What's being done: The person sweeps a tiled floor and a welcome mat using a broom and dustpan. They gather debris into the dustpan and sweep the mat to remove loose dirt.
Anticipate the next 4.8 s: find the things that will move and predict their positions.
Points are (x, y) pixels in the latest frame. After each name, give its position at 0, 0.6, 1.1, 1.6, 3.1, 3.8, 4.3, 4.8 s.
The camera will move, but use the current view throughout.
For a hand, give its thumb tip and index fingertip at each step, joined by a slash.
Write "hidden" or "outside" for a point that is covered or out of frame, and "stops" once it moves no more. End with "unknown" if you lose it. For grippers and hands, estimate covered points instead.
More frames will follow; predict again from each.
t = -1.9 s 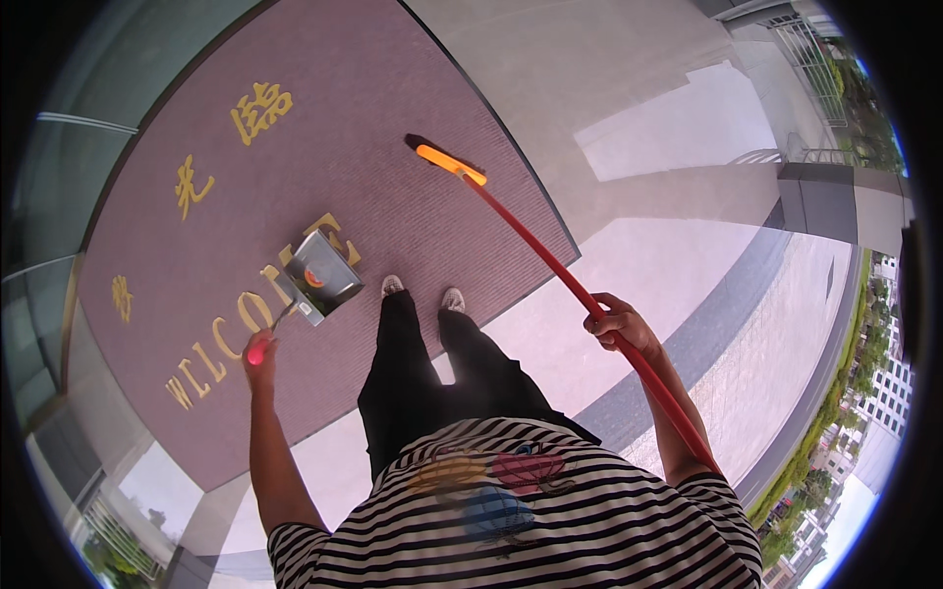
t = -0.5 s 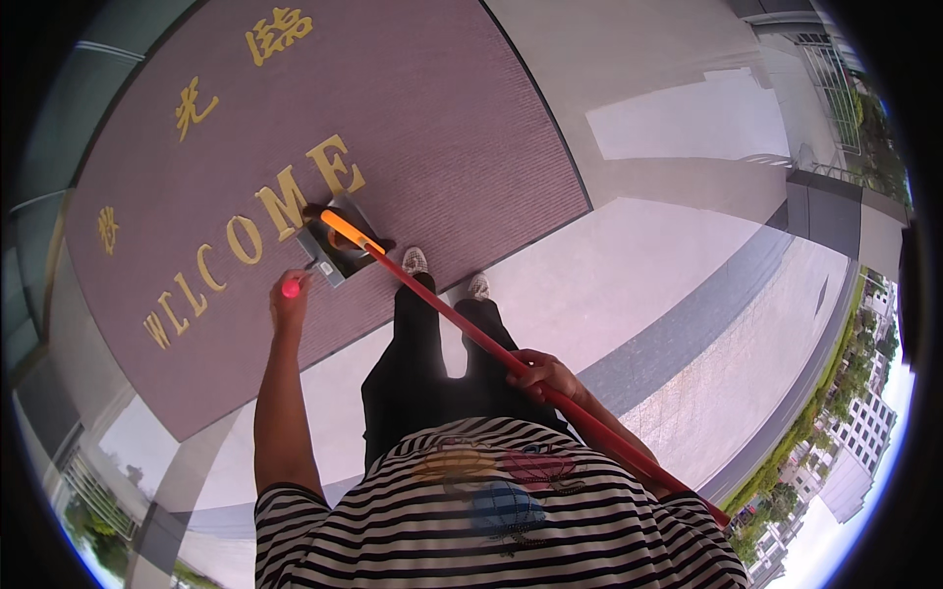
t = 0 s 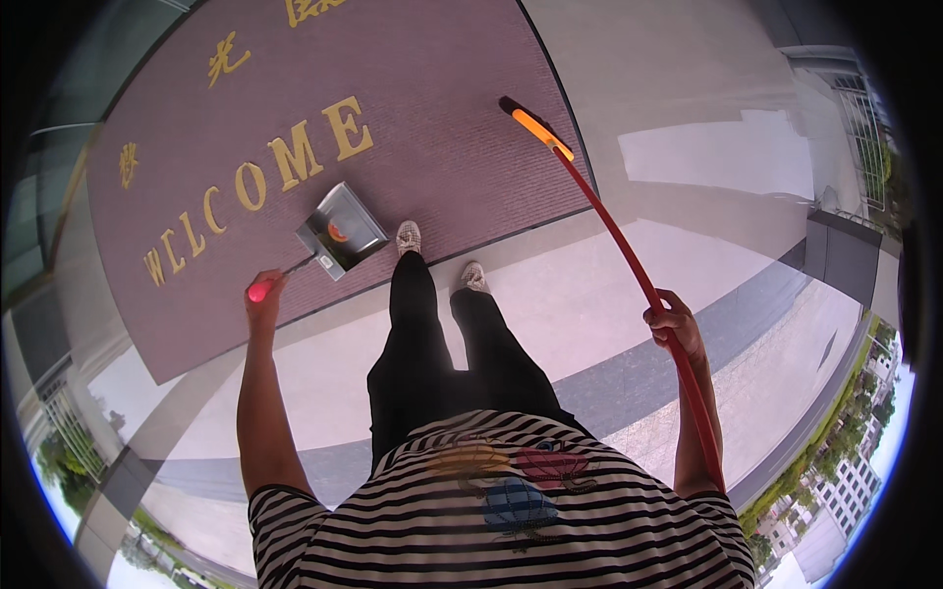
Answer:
red-handled broom with orange head: (611, 228) (437, 325) (569, 273) (357, 355) (349, 243) (205, 193) (167, 240) (181, 205)
gray dustpan with pink-tipped handle: (339, 234) (343, 280) (305, 317) (283, 344) (187, 304) (160, 263) (151, 224) (146, 219)
left hand: (284, 277)/(280, 273) (310, 316)/(304, 315) (286, 357)/(281, 356) (267, 378)/(262, 376) (176, 334)/(172, 333) (138, 297)/(138, 297) (134, 252)/(133, 252) (134, 238)/(133, 239)
right hand: (653, 323)/(649, 293) (537, 407)/(520, 385) (603, 349)/(600, 331) (468, 418)/(451, 395) (379, 322)/(385, 304) (230, 275)/(240, 242) (179, 292)/(191, 276) (166, 288)/(183, 267)

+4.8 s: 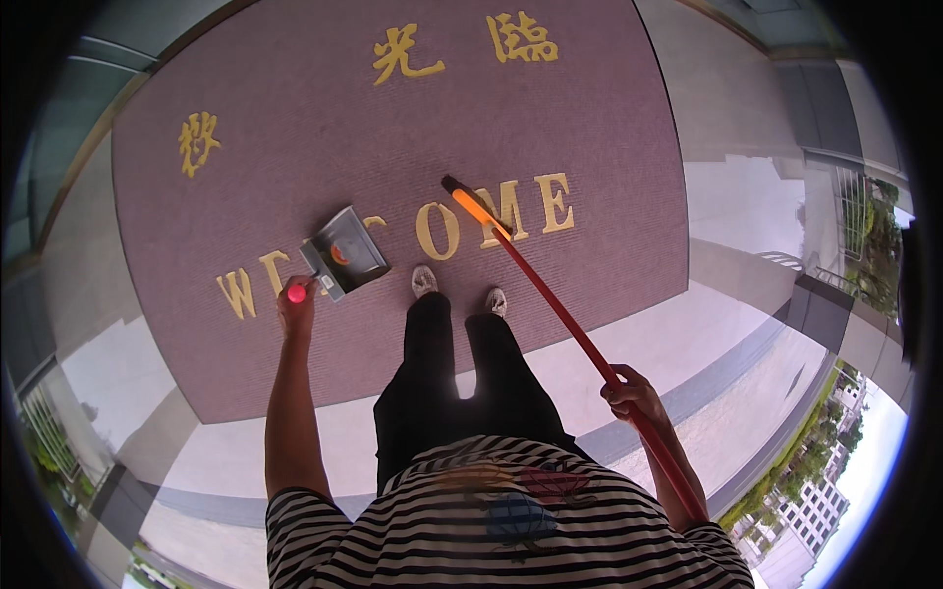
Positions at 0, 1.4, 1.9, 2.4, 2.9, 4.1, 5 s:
red-handled broom with orange head: (545, 290) (425, 167) (552, 104) (430, 40) (454, 16) outside outside
gray dustpan with pink-tipped handle: (342, 256) (313, 173) (292, 113) (289, 79) (306, 24) (293, 2) outside
left hand: (314, 281)/(309, 282) (258, 200)/(254, 202) (248, 139)/(243, 141) (244, 85)/(237, 94) (267, 34)/(260, 39) (254, 14)/(248, 17) outside
right hand: (605, 396)/(596, 370) (554, 257)/(532, 240) (598, 153)/(589, 147) (536, 103)/(515, 91) (512, 45)/(503, 48) outside outside

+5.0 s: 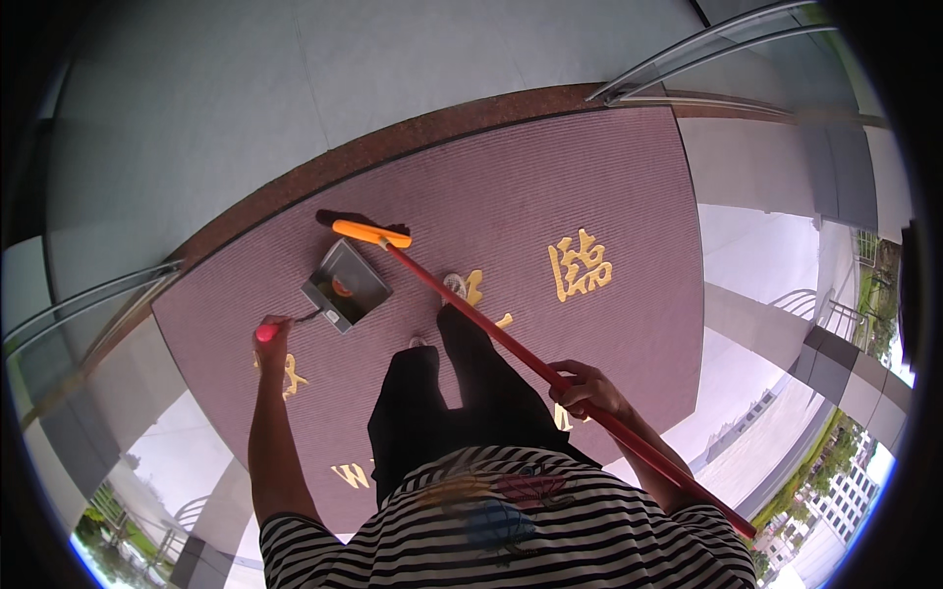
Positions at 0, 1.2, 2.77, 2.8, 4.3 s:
red-handled broom with orange head: (471, 314) (497, 267) (235, 402) (228, 399) (258, 361)
gray dustpan with pink-tipped handle: (343, 287) (255, 292) (201, 333) (199, 333) (177, 319)
left hand: (290, 319)/(286, 319) (229, 324)/(225, 323) (180, 348)/(179, 350) (178, 348)/(177, 349) (149, 334)/(150, 335)
right hand: (566, 400)/(548, 373) (535, 363)/(541, 336) (277, 485)/(280, 454) (273, 485)/(276, 453) (273, 428)/(283, 398)

